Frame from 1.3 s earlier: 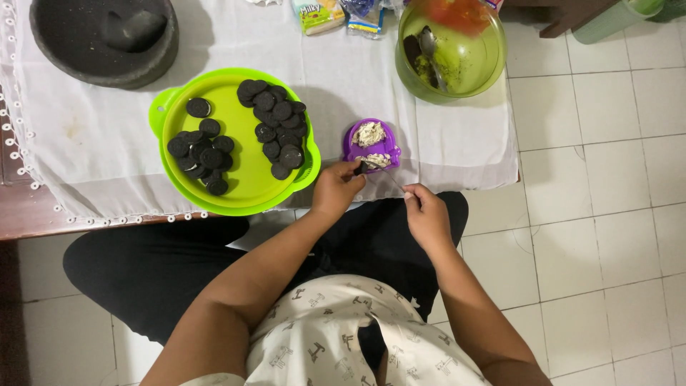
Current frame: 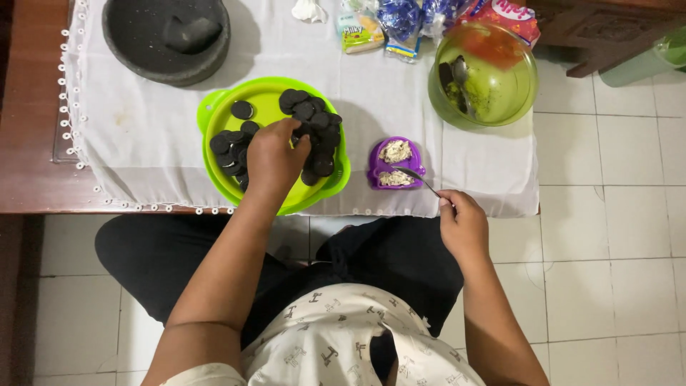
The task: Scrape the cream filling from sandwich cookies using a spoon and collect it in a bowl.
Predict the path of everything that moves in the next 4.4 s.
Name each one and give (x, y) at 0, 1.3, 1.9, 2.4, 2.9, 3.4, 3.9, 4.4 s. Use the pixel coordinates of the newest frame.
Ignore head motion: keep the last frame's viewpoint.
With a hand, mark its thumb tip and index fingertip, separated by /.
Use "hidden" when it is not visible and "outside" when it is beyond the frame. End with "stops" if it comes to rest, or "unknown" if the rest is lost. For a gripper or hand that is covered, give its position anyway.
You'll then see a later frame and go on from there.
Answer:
metal spoon: (420, 179) (403, 181) (372, 155) (348, 147) (376, 134) (350, 152) stops
dark sandwich cookie half with cream: (242, 109) (251, 111) (332, 153) (330, 169) (323, 158) (305, 149) (311, 147) (316, 150)
dark sandwich cookie half with cream: hidden hidden hidden hidden (350, 157) (340, 180) (335, 182) (341, 183)
left hand: (304, 137)/(298, 122) (239, 105)/(248, 104) (334, 169)/(332, 146) (340, 184)/(331, 158) (326, 172)/(322, 144) (312, 164)/(303, 137) (318, 160)/(314, 133) (322, 164)/(315, 136)
right hand: (444, 200)/(437, 192) (422, 198)/(417, 191) (368, 180)/(364, 169) (339, 172)/(342, 168) (363, 158)/(360, 159) (353, 180)/(350, 183) (349, 184)/(347, 190) (356, 183)/(351, 187)

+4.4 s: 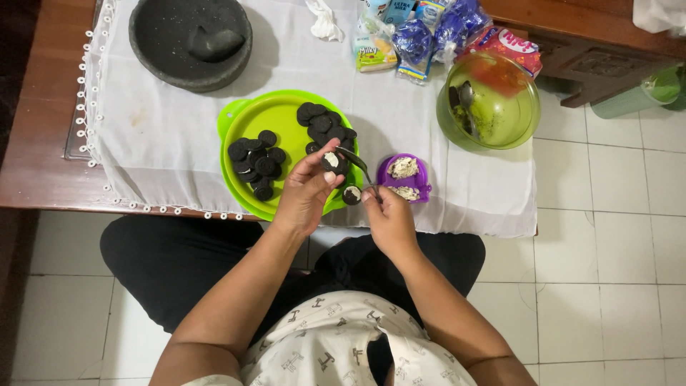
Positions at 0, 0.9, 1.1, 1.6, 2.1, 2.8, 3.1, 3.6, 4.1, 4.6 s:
metal spoon: (363, 169) (369, 163) (369, 164) (378, 162) (364, 174) (387, 168) (405, 164) (417, 162) (410, 192) (421, 190)
dark sandwich cookie half with cream: (331, 162) (350, 177) (353, 182) (343, 168) (343, 162) (323, 161) (323, 170) hidden hidden hidden
dark sandwich cookie half with cream: (352, 195) (363, 188) (366, 187) (368, 187) (363, 196) (371, 193) (375, 191) (384, 191) (392, 169) (398, 168)
left hand: (336, 176)/(331, 149) (353, 193)/(349, 163) (356, 199)/(352, 168) (350, 187)/(341, 155) (350, 179)/(336, 149) (332, 169)/(321, 144) (335, 176)/(335, 155) (380, 207)/(382, 177) (402, 186)/(393, 159) (403, 183)/(395, 161)
right hand: (367, 196)/(361, 200) (372, 189)/(372, 191) (375, 188)/(376, 189) (380, 189)/(380, 190) (376, 198)/(376, 200) (384, 197)/(381, 198) (387, 191)/(385, 190) (392, 191)/(391, 191) (423, 215)/(411, 211) (431, 215)/(416, 216)

